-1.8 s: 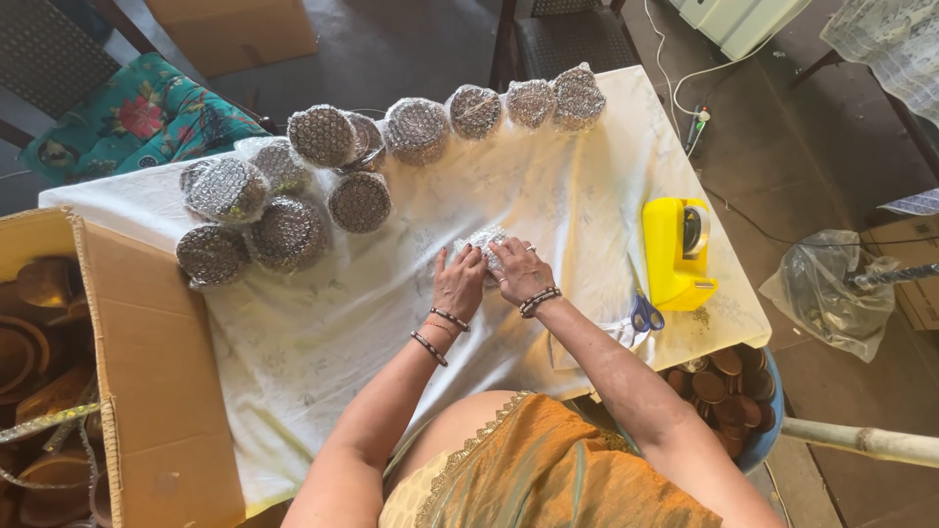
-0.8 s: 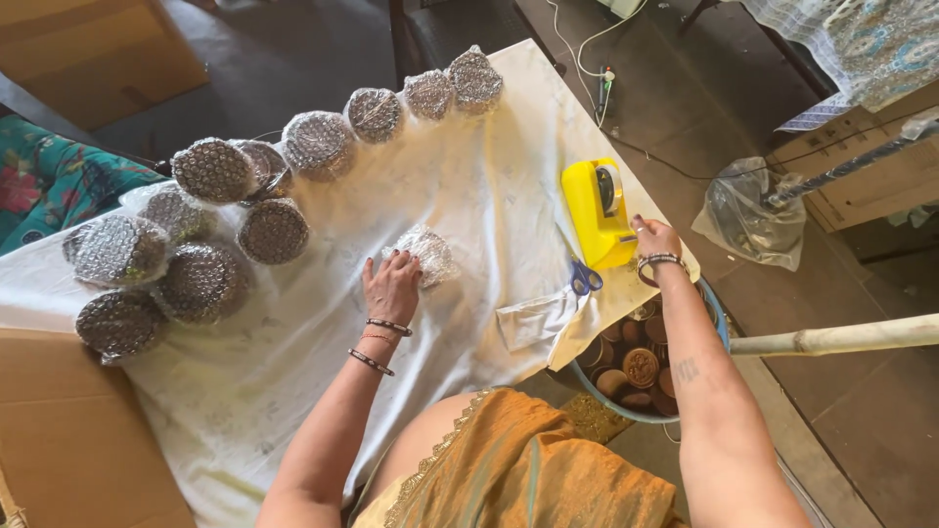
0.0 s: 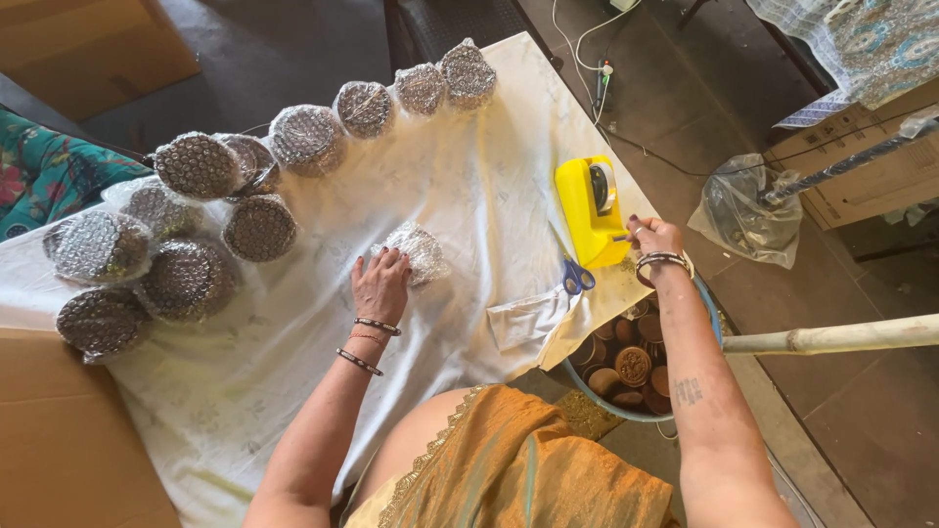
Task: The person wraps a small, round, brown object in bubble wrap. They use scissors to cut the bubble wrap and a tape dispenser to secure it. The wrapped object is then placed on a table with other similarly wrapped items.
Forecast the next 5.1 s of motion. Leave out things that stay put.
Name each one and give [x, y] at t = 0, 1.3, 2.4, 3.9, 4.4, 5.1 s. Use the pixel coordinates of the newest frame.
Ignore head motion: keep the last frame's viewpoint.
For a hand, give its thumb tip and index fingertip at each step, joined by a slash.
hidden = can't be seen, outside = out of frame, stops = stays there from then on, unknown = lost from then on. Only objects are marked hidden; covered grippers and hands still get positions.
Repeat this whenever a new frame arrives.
right hand: [632, 217]/[630, 228] [640, 276]/[638, 281] [407, 243]/[422, 258] [418, 254]/[424, 265] [420, 261]/[429, 275] [423, 264]/[440, 285]

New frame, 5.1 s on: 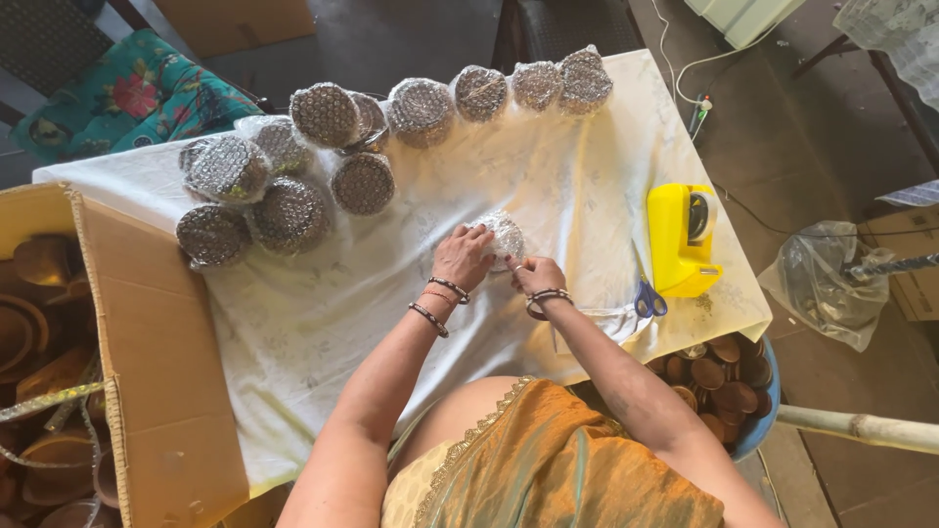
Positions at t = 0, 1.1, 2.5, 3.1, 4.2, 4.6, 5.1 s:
right hand: [504, 256]/[514, 281] [706, 251]/[705, 257] [582, 294]/[578, 283] [492, 266]/[491, 280] [490, 275]/[488, 279] [493, 281]/[501, 284] [497, 281]/[503, 285]

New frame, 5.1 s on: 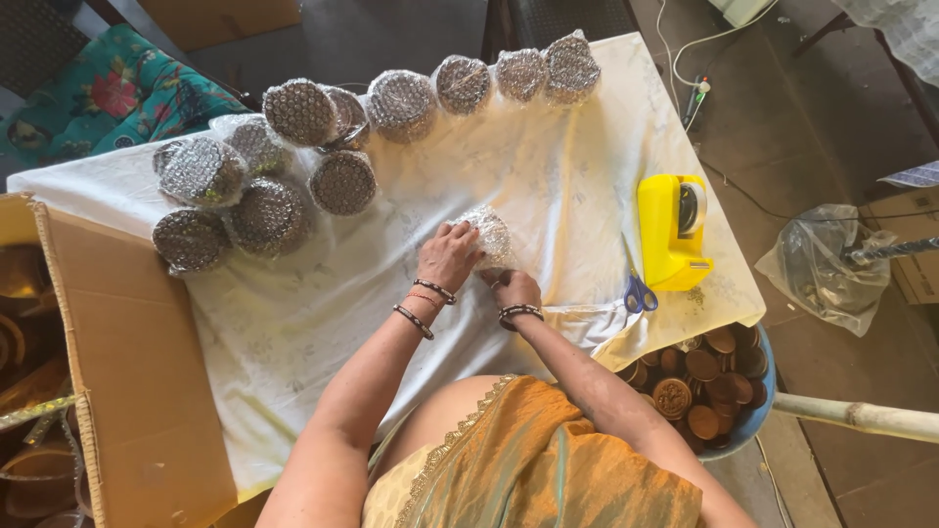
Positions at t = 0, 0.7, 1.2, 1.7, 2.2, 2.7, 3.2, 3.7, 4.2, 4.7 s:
small round brown object in bubble wrap: [483, 238] [481, 234] [438, 211] [406, 209] [401, 209] [286, 166] stops
left hand: [480, 253]/[475, 234] [484, 283]/[475, 224] [446, 236]/[420, 217] [390, 218]/[401, 223] [393, 228]/[394, 229] [283, 187]/[283, 186] [283, 189]/[287, 191] [293, 191]/[297, 202] [332, 181]/[292, 145] [339, 184]/[308, 142]
right hand: [489, 276]/[496, 280] [546, 306]/[541, 315] [551, 309]/[545, 316] [553, 310]/[548, 319] stops

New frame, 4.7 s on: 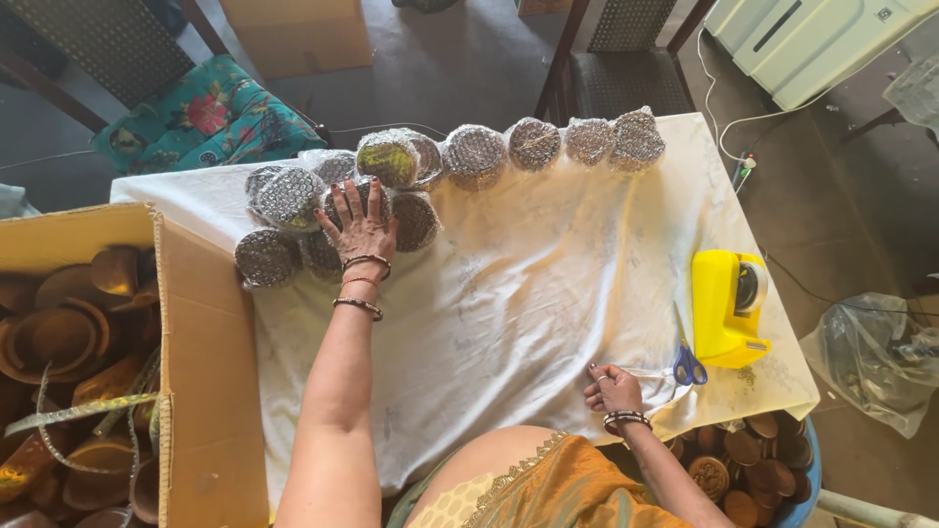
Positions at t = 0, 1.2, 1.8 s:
left hand: [396, 221]/[374, 181] [471, 357]/[464, 322] [544, 392]/[540, 356]
right hand: [593, 365]/[589, 378] [621, 367]/[620, 370] [651, 395]/[655, 382]

